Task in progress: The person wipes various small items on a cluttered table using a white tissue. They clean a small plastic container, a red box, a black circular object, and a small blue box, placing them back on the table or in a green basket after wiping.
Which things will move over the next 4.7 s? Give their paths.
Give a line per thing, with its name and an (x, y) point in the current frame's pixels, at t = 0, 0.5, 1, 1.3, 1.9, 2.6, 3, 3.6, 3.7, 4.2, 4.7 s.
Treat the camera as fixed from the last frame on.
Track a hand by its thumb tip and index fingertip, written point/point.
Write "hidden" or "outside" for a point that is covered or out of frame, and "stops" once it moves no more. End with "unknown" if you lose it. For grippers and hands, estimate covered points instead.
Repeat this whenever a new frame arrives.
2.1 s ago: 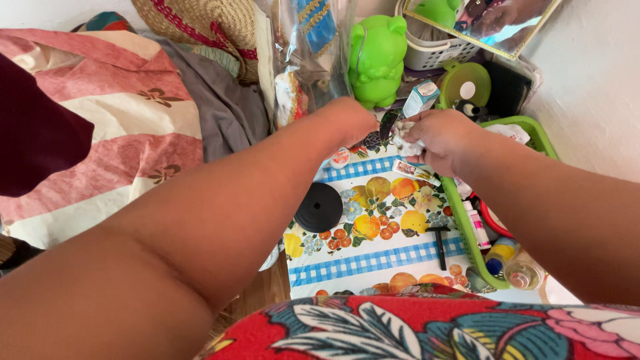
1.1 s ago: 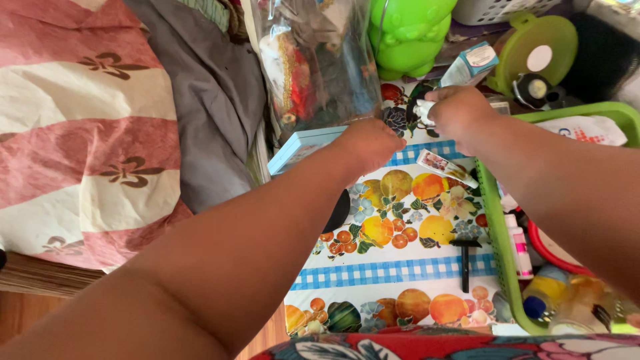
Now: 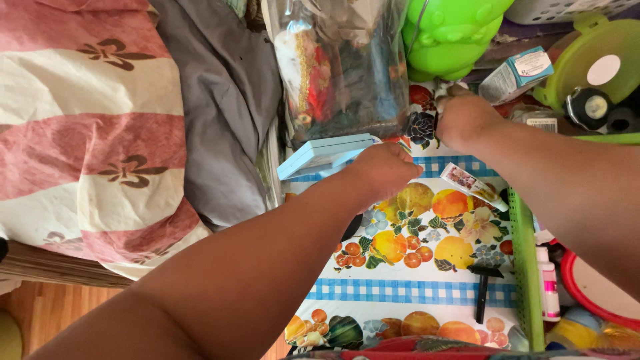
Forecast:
crumpled white tissue: (444, 92) (419, 138) (435, 83) (415, 130) (401, 174) (444, 178) (416, 192) (448, 121) (442, 129) (414, 174) (466, 144)
small white printed tube: (472, 186) (472, 186) (472, 186) (472, 186) (472, 186) (444, 171) (408, 186) (408, 179) (408, 178) (398, 195) (397, 197)
left hand: (420, 172)/(408, 173) (415, 180)/(403, 175) (417, 186)/(402, 180) (407, 194)/(398, 190) (403, 205)/(391, 200) (405, 214)/(395, 209) (406, 207)/(399, 212) (402, 199)/(401, 181) (402, 196)/(400, 182) (396, 201)/(392, 188) (390, 203)/(388, 193)
right hand: (444, 129)/(439, 111) (427, 179)/(413, 148) (444, 125)/(424, 102) (428, 168)/(411, 149) (410, 185)/(401, 171) (446, 195)/(448, 181) (408, 185)/(412, 184) (447, 132)/(454, 123) (449, 139)/(447, 123) (425, 199)/(412, 177) (464, 166)/(465, 152)

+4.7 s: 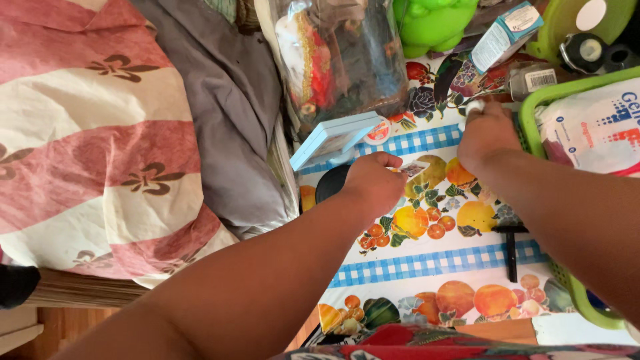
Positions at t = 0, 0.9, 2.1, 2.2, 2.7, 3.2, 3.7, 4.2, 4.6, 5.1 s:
crumpled white tissue: (472, 109) (420, 118) (430, 192) (435, 196) (436, 216) (481, 129) (488, 123) (550, 40) (534, 17) (490, 13)
small white printed tube: (411, 170) (377, 199) (393, 200) (421, 207) (507, 232) (618, 265) stops
small blue and white box: (506, 36) (506, 36) (506, 36) (506, 36) (506, 36) (507, 47) (480, 53) (493, 72) (490, 72) (448, 54)
left hand: (406, 175)/(402, 167) (371, 200)/(373, 187) (377, 209)/(381, 181) (402, 202)/(403, 183) (580, 185)/(555, 149) (496, 76)/(486, 44) (493, 73)/(469, 35) (513, 105)/(488, 65) (550, 104)/(502, 56) (507, 106)/(452, 52)
right hand: (473, 131)/(472, 118) (433, 151)/(422, 122) (442, 211)/(431, 199) (443, 217)/(434, 206) (434, 215)/(432, 202) (483, 118)/(482, 112) (493, 111)/(491, 106) (538, 64)/(547, 47) (529, 54)/(544, 22) (503, 37)/(504, 24)

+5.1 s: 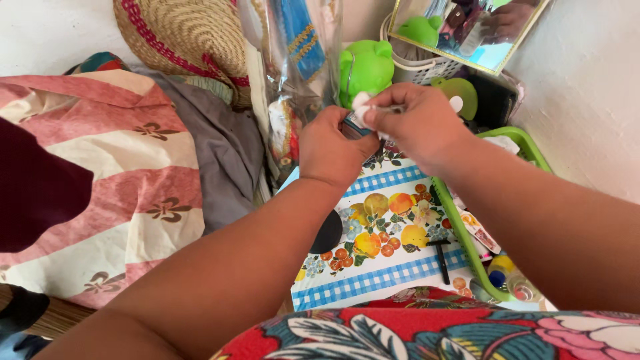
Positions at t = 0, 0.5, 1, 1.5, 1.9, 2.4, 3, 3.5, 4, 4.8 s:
crumpled white tissue: (364, 106) (367, 92) (357, 107) (339, 121) (379, 113) (415, 132) (408, 145) (388, 161) (383, 146) (369, 176)
small blue and white box: (356, 124) (356, 126) (344, 133) (335, 138) (360, 146) (376, 150) (371, 152) (359, 147) stops
left hand: (379, 139)/(356, 122) (371, 146)/(347, 125) (361, 149)/(337, 130) (363, 149)/(336, 133) (370, 164)/(349, 144) (385, 166)/(364, 147) (365, 163)/(361, 143) (357, 158)/(351, 142) (378, 174)/(376, 167) (374, 189)/(370, 182)
right hand: (369, 113)/(371, 110) (360, 93)/(367, 95) (364, 120)/(362, 105) (350, 134)/(351, 119) (372, 120)/(379, 114) (413, 135)/(420, 132) (408, 143)/(411, 144) (390, 166)/(394, 162) (392, 152)/(387, 143) (379, 184)/(378, 185)

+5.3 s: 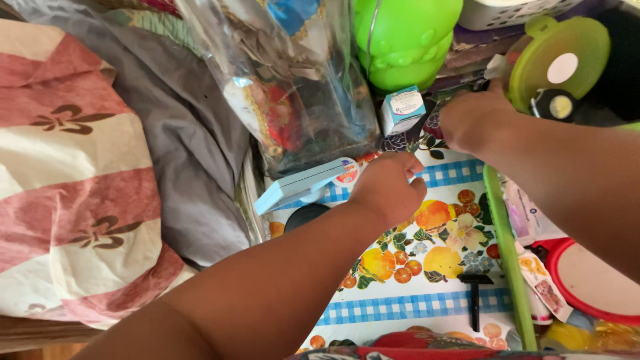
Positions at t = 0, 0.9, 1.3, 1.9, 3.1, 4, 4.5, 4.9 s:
crumpled white tissue: hidden hidden hidden (416, 164) (431, 244) (421, 178) (378, 235) (422, 178)
black round disc: (306, 217) (306, 217) (306, 217) (301, 223) (405, 216) (447, 121) stops
left hand: (420, 182)/(418, 170) (412, 192)/(409, 181) (401, 202)/(398, 191) (347, 235)/(346, 219) (401, 233)/(375, 192) (393, 211)/(389, 207) (356, 233)/(353, 231) (336, 238)/(333, 235)
right hand: (460, 134)/(456, 129) (466, 179)/(453, 170) (451, 201)/(441, 196) (428, 176)/(423, 161) (438, 251)/(435, 240) (424, 185)/(431, 177) (389, 246)/(379, 237) (432, 198)/(428, 178)

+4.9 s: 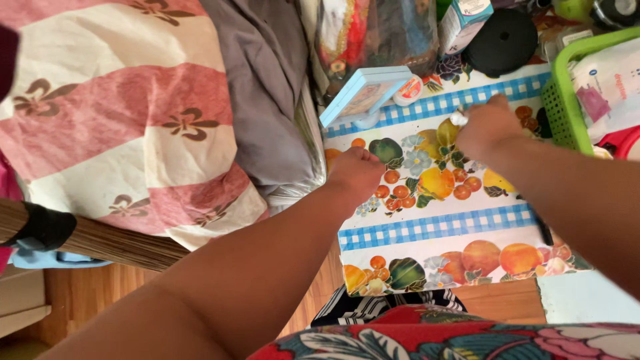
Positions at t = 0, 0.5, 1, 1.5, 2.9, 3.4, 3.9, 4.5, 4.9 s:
crumpled white tissue: (459, 118) (414, 180) (386, 129) (369, 168) (392, 246) (409, 202) (420, 213) (338, 221) (343, 249)
left hand: (380, 167)/(376, 167) (372, 176)/(368, 176) (352, 181)/(350, 180) (348, 193)/(347, 191) (381, 258)/(376, 252) (347, 258)/(345, 254) (321, 253)/(318, 250) (305, 252)/(302, 248) (305, 255)/(303, 250)
right hand: (469, 135)/(465, 119) (421, 181)/(417, 179) (393, 160)/(395, 131) (389, 194)/(372, 173) (407, 287)/(387, 254) (400, 240)/(407, 207) (415, 244)/(416, 218) (343, 252)/(339, 228) (352, 248)/(344, 243)

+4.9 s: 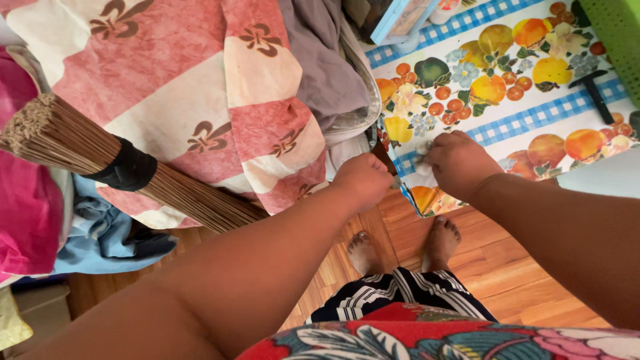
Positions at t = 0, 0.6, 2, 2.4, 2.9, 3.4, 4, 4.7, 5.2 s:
crumpled white tissue: (425, 168) (477, 133) (431, 177) (518, 149) (575, 146) (564, 137) (509, 109) (581, 143) (494, 119)
black razor: (595, 95) (595, 95) (595, 95) (595, 95) (630, 104) (603, 81) (479, 38) (478, 50) (478, 50)
left hand: (388, 178)/(382, 176) (396, 181)/(391, 182) (419, 180)/(412, 176) (454, 163)/(448, 157) (563, 145)/(571, 139) (528, 130)/(526, 126) (490, 102)/(484, 79) (497, 135)/(494, 117) (488, 136)/(484, 121)
right hand: (435, 164)/(425, 162) (485, 127)/(487, 124) (438, 204)/(428, 193) (518, 174)/(510, 166) (578, 177)/(560, 162) (564, 162)/(555, 147) (522, 125)/(509, 121) (567, 160)/(565, 151) (502, 139)/(489, 126)

